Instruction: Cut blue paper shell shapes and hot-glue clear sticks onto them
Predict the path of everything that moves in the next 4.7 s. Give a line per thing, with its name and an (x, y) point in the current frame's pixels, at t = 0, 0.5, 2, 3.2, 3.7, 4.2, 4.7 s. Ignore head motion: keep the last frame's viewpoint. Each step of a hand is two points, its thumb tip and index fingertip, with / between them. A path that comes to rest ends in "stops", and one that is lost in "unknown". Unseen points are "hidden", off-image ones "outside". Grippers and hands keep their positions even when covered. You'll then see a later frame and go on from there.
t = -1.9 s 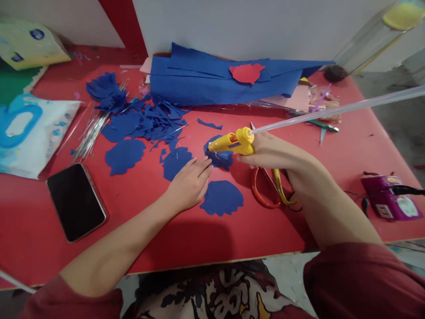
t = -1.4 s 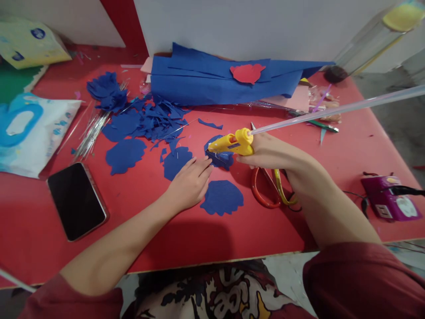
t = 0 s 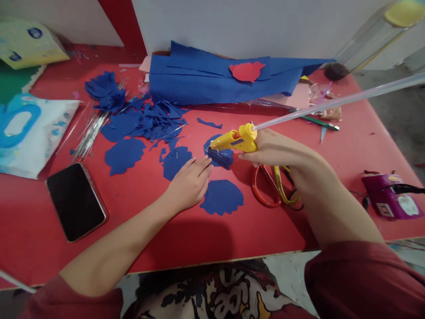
yellow hot glue gun: (239, 139) (243, 137) (253, 134) (259, 132) (256, 133) (253, 135) (241, 138)
right hand: (241, 155)/(240, 154) (245, 154)/(250, 157) (257, 153)/(267, 155) (263, 150)/(275, 157) unknown

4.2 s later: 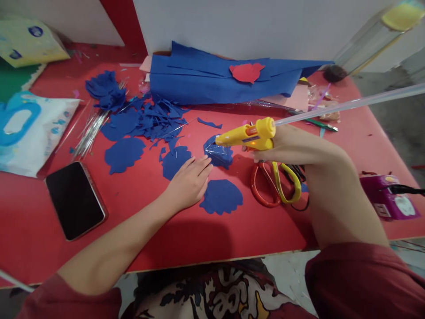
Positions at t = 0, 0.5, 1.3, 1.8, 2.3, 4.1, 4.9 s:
yellow hot glue gun: (253, 135) (241, 138) (236, 142) (237, 141) (239, 140) (252, 144) (259, 147)
right hand: (253, 153)/(245, 147) (238, 153)/(225, 143) (234, 157)/(226, 147) (234, 156)/(226, 146) (235, 156)/(230, 145) (246, 158)/(240, 147) (255, 162)/(248, 156)

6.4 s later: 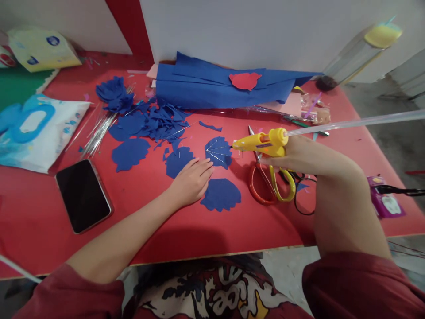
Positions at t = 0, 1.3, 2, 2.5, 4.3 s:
yellow hot glue gun: (266, 143) (236, 142) (236, 143) (238, 143) hidden
right hand: (261, 158)/(257, 153) (234, 155)/(230, 151) stops

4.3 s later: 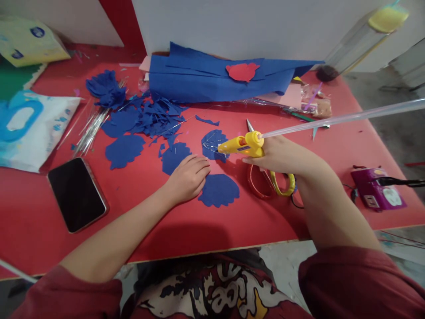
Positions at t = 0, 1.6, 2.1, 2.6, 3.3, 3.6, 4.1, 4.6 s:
yellow hot glue gun: hidden (255, 151) (260, 146) (265, 136) (270, 124) (278, 120) (272, 121) (276, 125)
plain blue paper shell: (219, 191) (219, 191) (219, 191) (219, 191) (219, 191) (218, 188) (218, 185) (219, 174)
left hand: (205, 175)/(213, 171) (205, 174)/(214, 167) (205, 173)/(214, 167) (205, 175)/(213, 168) (213, 184)/(214, 174) (212, 182)/(209, 175) (210, 178)/(211, 179) (211, 178)/(219, 170)

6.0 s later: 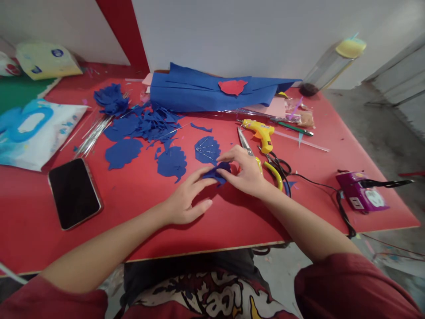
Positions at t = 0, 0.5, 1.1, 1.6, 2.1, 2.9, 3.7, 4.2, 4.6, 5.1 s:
blue paper shell with clear sticks: (207, 151) (207, 151) (207, 151) (207, 153) (209, 163) hidden hidden hidden hidden hidden
plain blue paper shell: (216, 173) (219, 168) (229, 153) (229, 152) (221, 160) (215, 164) stops
left hand: (209, 199)/(219, 186) (203, 186)/(214, 171) (200, 178)/(207, 166) (207, 188)/(210, 173) (215, 199)/(217, 188) (195, 184)/(200, 181) (196, 181)/(200, 181) (196, 181)/(202, 177) (197, 183)/(205, 176) (197, 184)/(205, 176)
right hand: (219, 168)/(216, 163) (219, 163)/(223, 156) (236, 146)/(238, 144) (236, 143)/(237, 142) (224, 149)/(226, 150) (217, 151)/(217, 154) stops

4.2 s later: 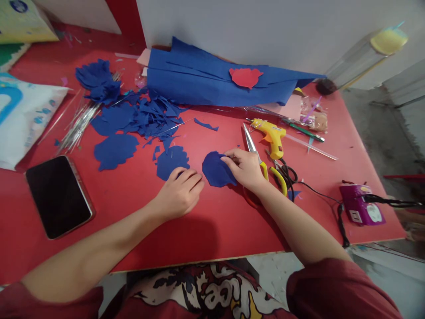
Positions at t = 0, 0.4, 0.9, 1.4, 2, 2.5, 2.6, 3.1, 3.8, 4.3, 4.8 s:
right hand: (222, 157)/(220, 160) (222, 157)/(220, 161) (222, 157)/(221, 160) (223, 158)/(221, 160) (222, 158)/(221, 160) (222, 158)/(220, 160) (222, 158)/(220, 160) (222, 157)/(222, 158) (209, 185)/(207, 166) (214, 171)/(217, 152) (213, 183)/(209, 170)

